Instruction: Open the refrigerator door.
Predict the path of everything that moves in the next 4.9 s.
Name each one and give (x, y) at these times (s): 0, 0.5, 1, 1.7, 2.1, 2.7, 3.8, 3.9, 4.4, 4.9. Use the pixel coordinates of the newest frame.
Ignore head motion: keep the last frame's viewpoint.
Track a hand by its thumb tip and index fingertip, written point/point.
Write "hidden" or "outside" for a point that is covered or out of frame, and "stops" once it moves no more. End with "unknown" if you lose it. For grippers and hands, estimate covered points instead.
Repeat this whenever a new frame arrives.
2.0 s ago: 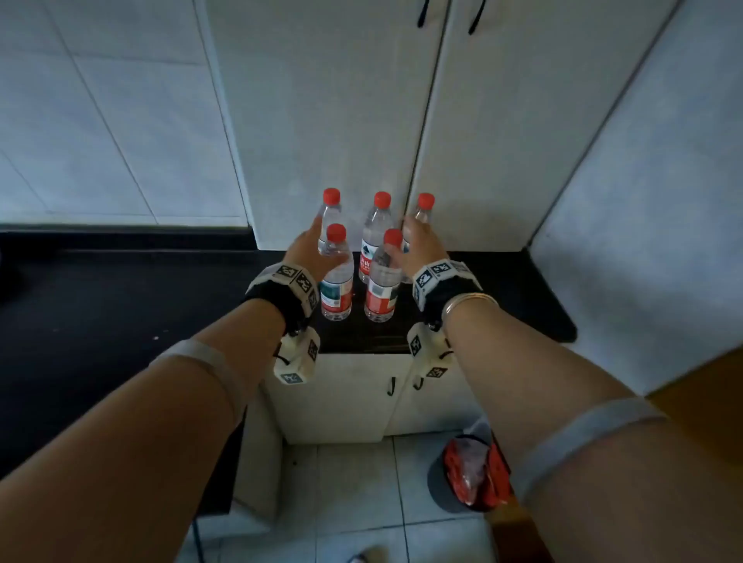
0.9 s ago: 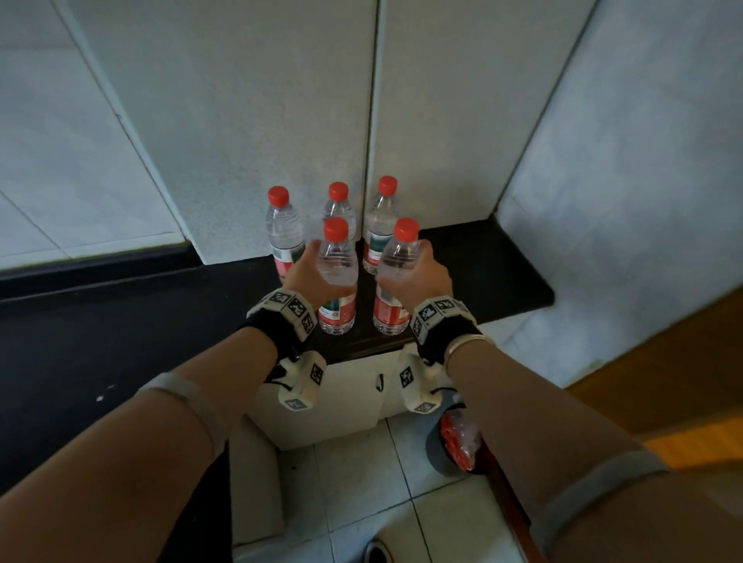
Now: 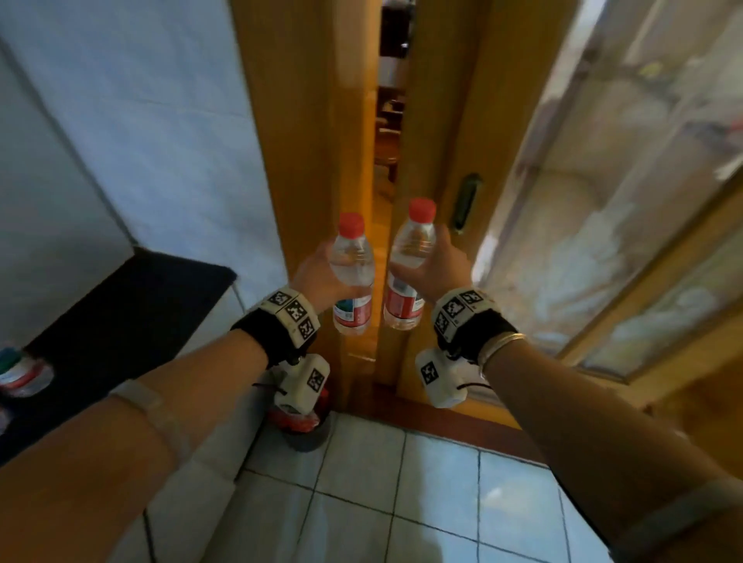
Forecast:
red-capped water bottle: (352, 276) (603, 288) outside outside outside outside outside outside outside outside
red-capped water bottle: (410, 266) (700, 297) outside outside outside outside outside outside outside outside
left hand: (383, 289)/(359, 255) (645, 312)/(622, 261) outside outside outside outside outside outside outside outside
right hand: (386, 264)/(426, 227) (675, 287)/(727, 266) outside outside outside outside outside outside outside outside

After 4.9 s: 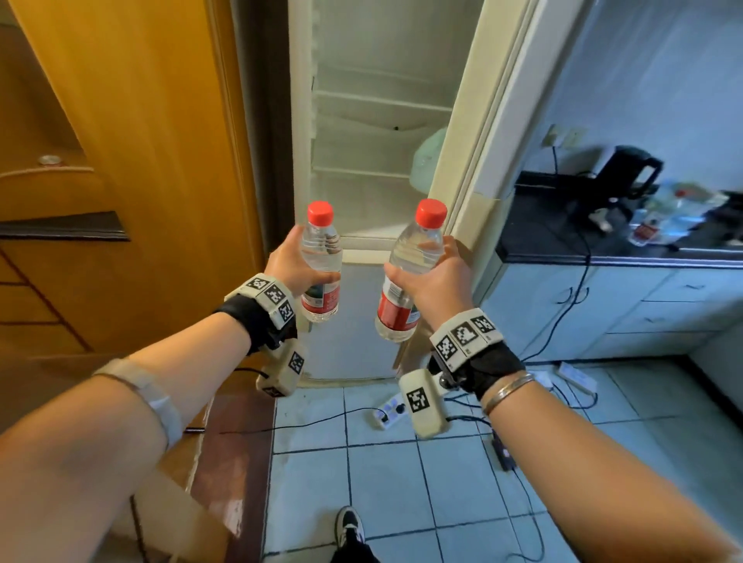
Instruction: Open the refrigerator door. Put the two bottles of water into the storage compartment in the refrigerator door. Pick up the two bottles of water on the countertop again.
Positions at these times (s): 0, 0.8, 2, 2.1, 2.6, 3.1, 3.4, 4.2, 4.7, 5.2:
red-capped water bottle: (320, 262) (443, 228) (484, 217) (488, 223) (491, 222) (488, 220) (488, 220) hidden hidden hidden
red-capped water bottle: (411, 272) (523, 265) (525, 241) (524, 245) (527, 245) (534, 240) (534, 240) hidden hidden hidden
white refrigerator door: (505, 139) (612, 173) (612, 173) (612, 173) (612, 173) (612, 173) (612, 173) hidden hidden hidden
left hand: (342, 274)/(321, 235) (459, 243)/(445, 208) (498, 226)/(478, 212) (495, 229)/(478, 212) (493, 229)/(476, 210) (458, 216)/(446, 203) (394, 202)/(385, 183) (196, 221)/(163, 205) outside unknown
right hand: (386, 265)/(417, 245) (505, 252)/(533, 243) (508, 227)/(526, 232) (509, 232)/(531, 233) (513, 230)/(543, 225) (497, 216)/(529, 192) (427, 204)/(448, 179) (221, 213)/(205, 188) (38, 482)/outside unknown

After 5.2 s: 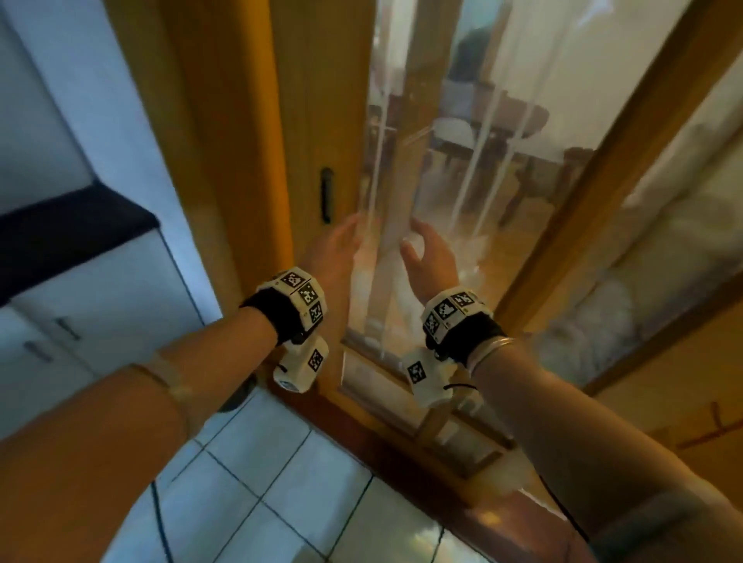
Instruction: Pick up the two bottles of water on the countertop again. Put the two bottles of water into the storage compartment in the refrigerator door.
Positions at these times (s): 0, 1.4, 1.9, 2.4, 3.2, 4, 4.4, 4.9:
red-capped water bottle: hidden outside outside outside outside (46, 184) (241, 225) (460, 332)
red-capped water bottle: hidden outside outside outside outside (144, 202) (311, 252) (529, 399)
left hand: (363, 236)/(363, 214) outside outside outside outside (77, 172)/(66, 162) (267, 219)/(262, 211) (495, 336)/(494, 316)
right hand: (402, 240)/(412, 219) outside outside outside outside (97, 174)/(136, 160) (282, 219)/(320, 211) (517, 351)/(578, 370)

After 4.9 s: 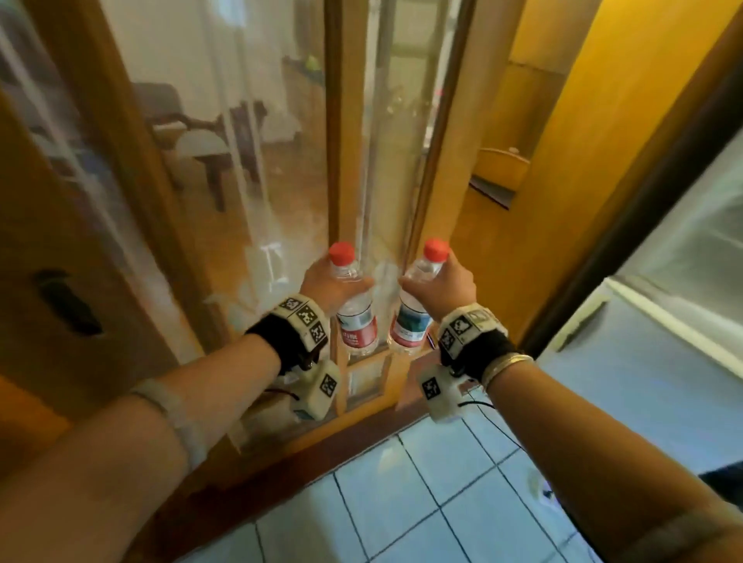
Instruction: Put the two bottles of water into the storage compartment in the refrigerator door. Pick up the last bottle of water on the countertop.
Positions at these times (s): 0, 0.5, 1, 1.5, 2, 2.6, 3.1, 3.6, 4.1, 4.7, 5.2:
red-capped water bottle: (353, 300) (525, 281) (716, 335) outside outside outside outside outside outside outside hidden
red-capped water bottle: (418, 297) (594, 304) outside outside outside outside outside outside outside hidden hidden
left hand: (375, 280)/(360, 269) (556, 268)/(546, 252) outside outside outside outside outside outside outside (594, 217)/(593, 198) (469, 225)/(458, 204)
right hand: (396, 276)/(425, 257) (583, 273)/(618, 269) outside outside outside outside outside outside outside (623, 220)/(636, 206) (489, 224)/(488, 204)

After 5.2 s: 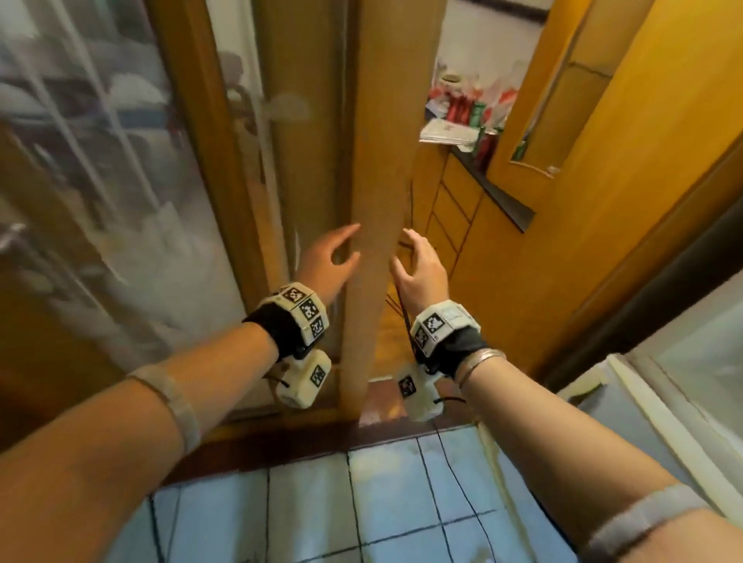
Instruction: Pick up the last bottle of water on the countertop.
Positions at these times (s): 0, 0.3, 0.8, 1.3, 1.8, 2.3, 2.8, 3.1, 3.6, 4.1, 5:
red-capped water bottle: hidden hidden hidden hidden hidden hidden hidden hidden hidden outside (22, 316)
left hand: (362, 253)/(361, 224) (173, 268)/(164, 235) outside unknown
right hand: (392, 256)/(406, 231) (219, 263)/(229, 230) outside outside unknown

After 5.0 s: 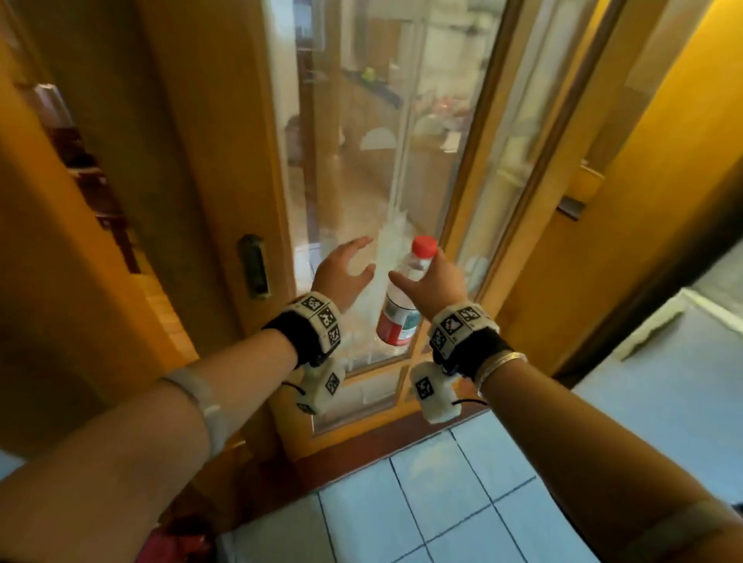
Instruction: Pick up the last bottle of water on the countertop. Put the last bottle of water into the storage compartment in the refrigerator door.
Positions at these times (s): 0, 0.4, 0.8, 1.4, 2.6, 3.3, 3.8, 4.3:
red-capped water bottle: (405, 295) (514, 306) (684, 332) outside outside outside outside outside
left hand: (372, 265)/(371, 237) (491, 266)/(495, 241) (666, 288)/(675, 266) outside outside outside outside outside
right hand: (388, 270)/(417, 256) (505, 275)/(533, 271) (681, 301)/(715, 303) outside outside outside outside outside

